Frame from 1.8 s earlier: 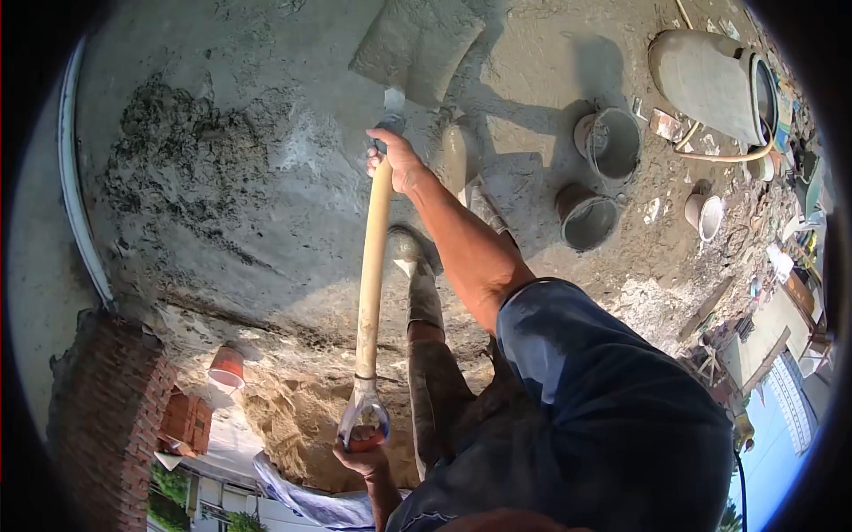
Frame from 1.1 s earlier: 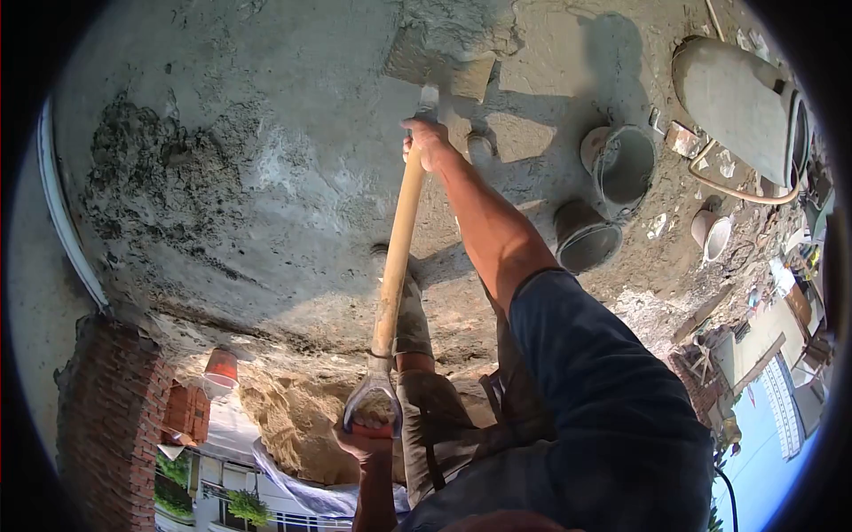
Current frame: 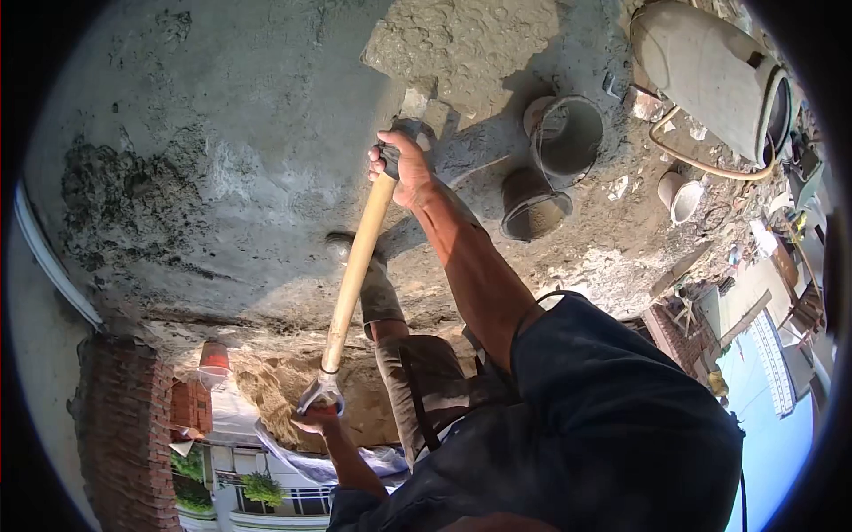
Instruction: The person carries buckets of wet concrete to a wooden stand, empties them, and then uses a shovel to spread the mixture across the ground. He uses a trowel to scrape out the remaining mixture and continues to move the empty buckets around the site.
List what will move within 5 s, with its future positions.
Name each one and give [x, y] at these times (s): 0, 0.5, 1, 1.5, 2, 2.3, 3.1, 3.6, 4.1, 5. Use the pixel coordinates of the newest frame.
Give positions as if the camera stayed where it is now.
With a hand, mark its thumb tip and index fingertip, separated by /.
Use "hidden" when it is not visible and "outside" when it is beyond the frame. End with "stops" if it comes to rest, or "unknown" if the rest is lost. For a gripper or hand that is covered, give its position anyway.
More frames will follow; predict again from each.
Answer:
shovel with wooden shaft: [375, 213] [471, 292] [552, 305] [429, 277] [308, 271] [226, 282] [239, 168] [413, 284] [462, 308] [273, 268]
left hand: [291, 406]/[307, 405] [241, 443]/[264, 453] [285, 497]/[313, 502] [252, 357]/[265, 368] [212, 397]/[224, 410] [231, 468]/[245, 472] [140, 395]/[155, 390] [170, 364]/[194, 388] [172, 404]/[200, 434] [138, 376]/[154, 390]
right hand: [385, 132]/[385, 138] [514, 224]/[506, 235] [579, 225]/[574, 235] [488, 219]/[490, 227] [342, 167]/[354, 172] [203, 228]/[214, 230] [250, 86]/[261, 93] [476, 210]/[479, 223] [517, 240]/[514, 249] [395, 141]/[363, 167]

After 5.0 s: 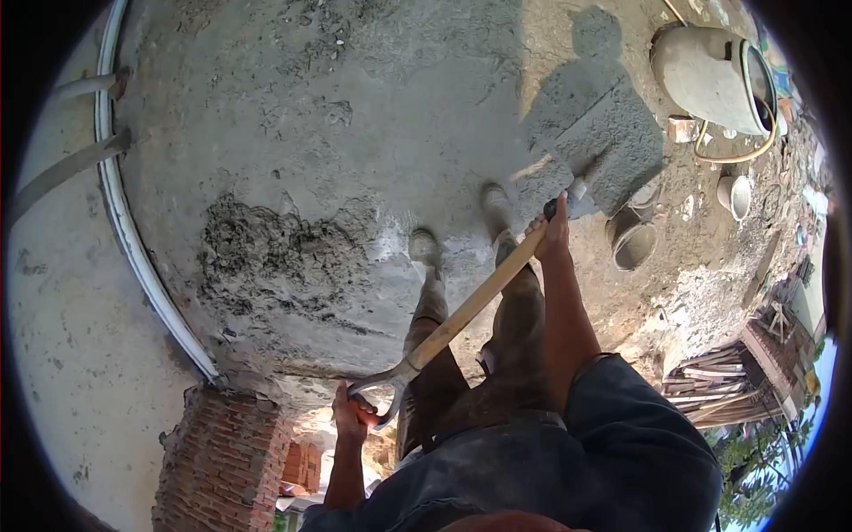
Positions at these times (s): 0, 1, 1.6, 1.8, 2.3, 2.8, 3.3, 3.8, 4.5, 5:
shovel with wooden shaft: [511, 266] [378, 149] [402, 216] [418, 288] [460, 127] [484, 142] [483, 176] [496, 298] [585, 329] [618, 320]
left hand: [339, 380]/[356, 393] [311, 350]/[322, 354] [349, 429]/[381, 428] [377, 470]/[399, 475] [378, 312]/[401, 319] [429, 330]/[450, 333] [387, 375]/[406, 373] [320, 456]/[340, 453] [463, 399]/[477, 416] [525, 414]/[538, 421]
right hand: [568, 190]/[550, 208] [392, 81]/[393, 101] [398, 138]/[399, 153] [399, 237]/[409, 245] [456, 73]/[458, 88] [470, 81]/[478, 83] [484, 99]/[490, 103] [559, 227]/[559, 235] [606, 286]/[604, 288] [637, 280]/[634, 283]

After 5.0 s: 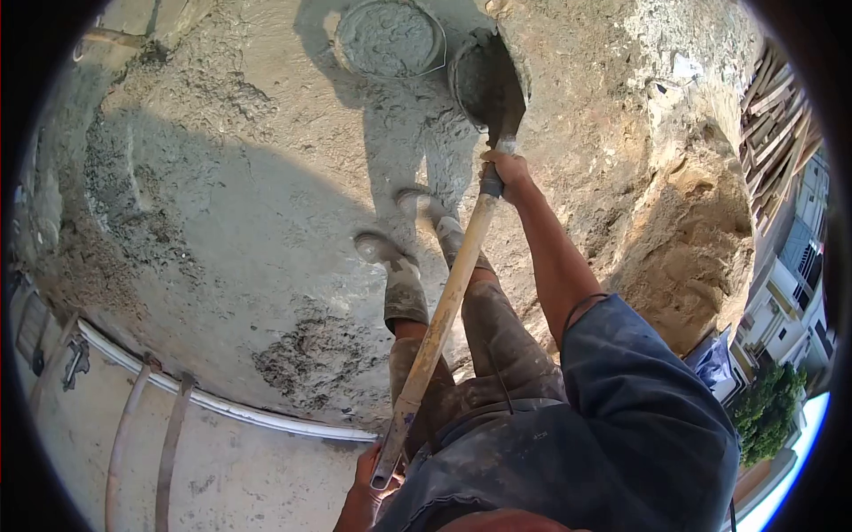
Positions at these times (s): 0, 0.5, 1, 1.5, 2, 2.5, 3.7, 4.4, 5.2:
shovel with wooden shaft: [467, 255] [456, 271] [414, 313] [316, 325] [297, 225] [296, 304] [441, 297] [307, 328] [83, 113]
left hand: [380, 442]/[400, 444] [364, 427]/[374, 437] [340, 433]/[355, 439] [381, 479]/[390, 478] [343, 386]/[351, 382] [338, 461]/[348, 459] [296, 461]/[310, 467] [311, 478]/[325, 488] unknown
right hand: [485, 153]/[488, 157] [476, 178]/[478, 186] [379, 258]/[382, 250] [288, 280]/[293, 280] [248, 187]/[253, 185] [249, 261]/[255, 262] [465, 207]/[467, 210] [261, 283]/[275, 273] [168, 82]/[173, 89]

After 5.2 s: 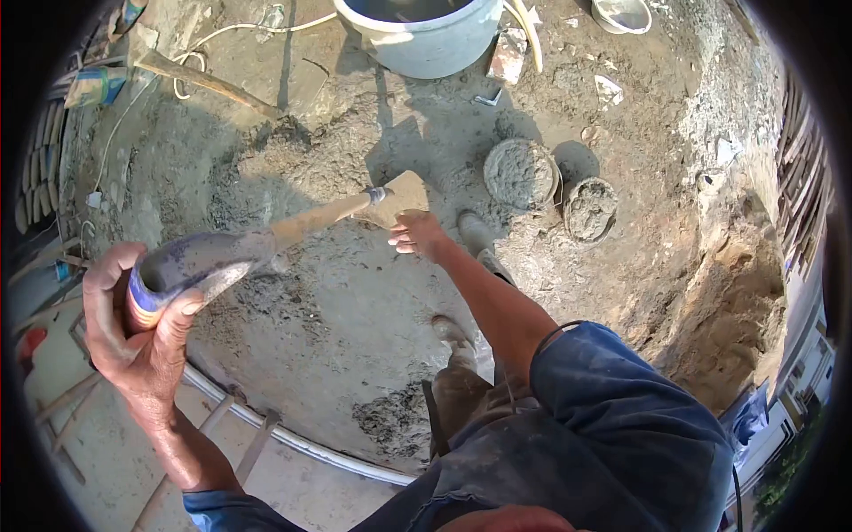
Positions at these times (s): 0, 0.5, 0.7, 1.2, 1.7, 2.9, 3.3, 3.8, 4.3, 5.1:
shovel with wooden shaft: [319, 218] [370, 74] [377, 71] [368, 80] [368, 80] [368, 80] [368, 80] [368, 80] [368, 80] hidden
wide grey mortar bucket: [520, 174] [520, 174] [520, 174] [520, 174] [518, 174] [529, 178] [533, 188] [520, 226] [571, 198] [714, 107]
dark mortar bucket: [590, 209] [590, 209] [590, 209] [590, 209] [591, 211] [602, 209] [612, 241] [589, 371] [630, 388] [751, 248]
left hand: [192, 281]/[136, 240] outside outside [515, 269]/[515, 264] [564, 208]/[559, 200] [552, 172]/[554, 184] [546, 186]/[542, 193] [555, 212]/[551, 222] [611, 188]/[612, 198] [740, 93]/[747, 100]
right hand: [399, 214]/[395, 216] [506, 241]/[504, 241] [514, 257]/[511, 258] [579, 279]/[575, 280] [611, 236]/[602, 235] [628, 211]/[620, 207] [632, 272]/[630, 278] [606, 386]/[600, 386] [638, 406]/[639, 406] [761, 269]/[761, 271]

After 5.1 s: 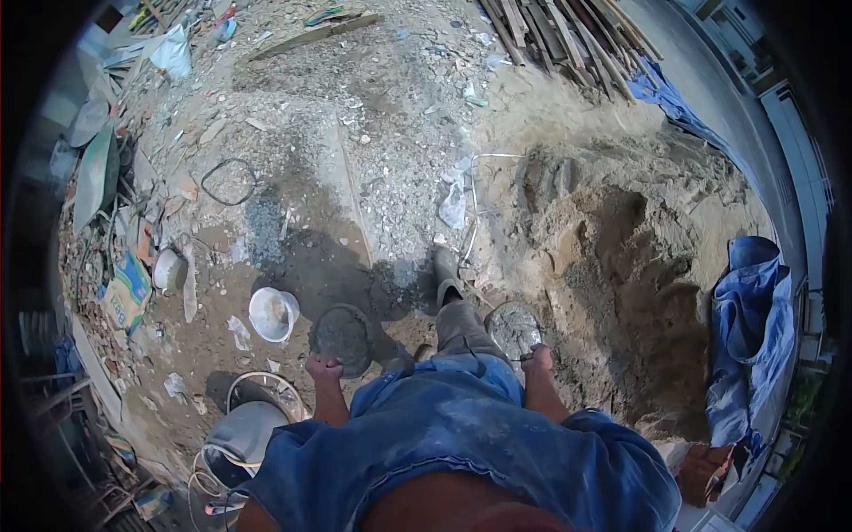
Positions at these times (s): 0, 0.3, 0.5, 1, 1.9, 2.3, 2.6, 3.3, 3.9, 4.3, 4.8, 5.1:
wide grey mortar bucket: [343, 339] [341, 269] [350, 230] [347, 125] [348, 13] outside outside outside outside outside outside outside
dark mortar bucket: [514, 331] [526, 247] [524, 210] [499, 94] [454, 1] outside outside outside outside outside stops
left hand: [314, 350]/[316, 357] [311, 278]/[315, 281] [318, 236]/[323, 237] [316, 126]/[326, 125] [328, 3]/[334, 2] outside outside outside outside outside outside outside
right hand: [533, 347]/[536, 348] [547, 252]/[547, 257] [554, 211]/[545, 222] [525, 86]/[526, 103] outside outside outside outside outside outside stops

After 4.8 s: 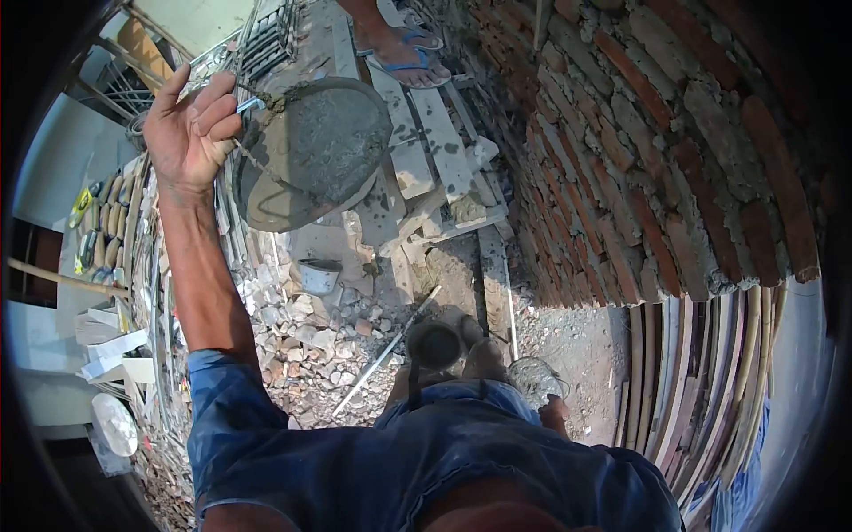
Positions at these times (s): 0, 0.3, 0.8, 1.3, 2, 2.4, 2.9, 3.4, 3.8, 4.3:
wide grey mortar bucket: [314, 153] [353, 104] [364, 99] [367, 101] [367, 101] hidden hidden hidden hidden hidden
dark mortar bucket: [534, 382] [538, 376] [541, 364] [522, 353] [383, 369] [328, 238] [364, 118] [372, 129] [381, 133] [381, 133]
left hand: [189, 65]/[193, 95] [285, 13]/[278, 34] [310, 24]/[324, 31] [339, 384]/[337, 378] [298, 377]/[286, 367] [160, 217]/[163, 169] [272, 55]/[260, 72] [298, 38]/[304, 34] [245, 189]/[243, 183] [436, 437]/[423, 440]
right hand: [549, 390]/[548, 393] [551, 385]/[553, 389] [552, 366]/[555, 368] [519, 365]/[526, 362] [323, 388]/[328, 385] [186, 216]/[183, 212] [293, 58]/[295, 50] [282, 51]/[289, 57] [294, 66]/[308, 74] [350, 336]/[348, 330]

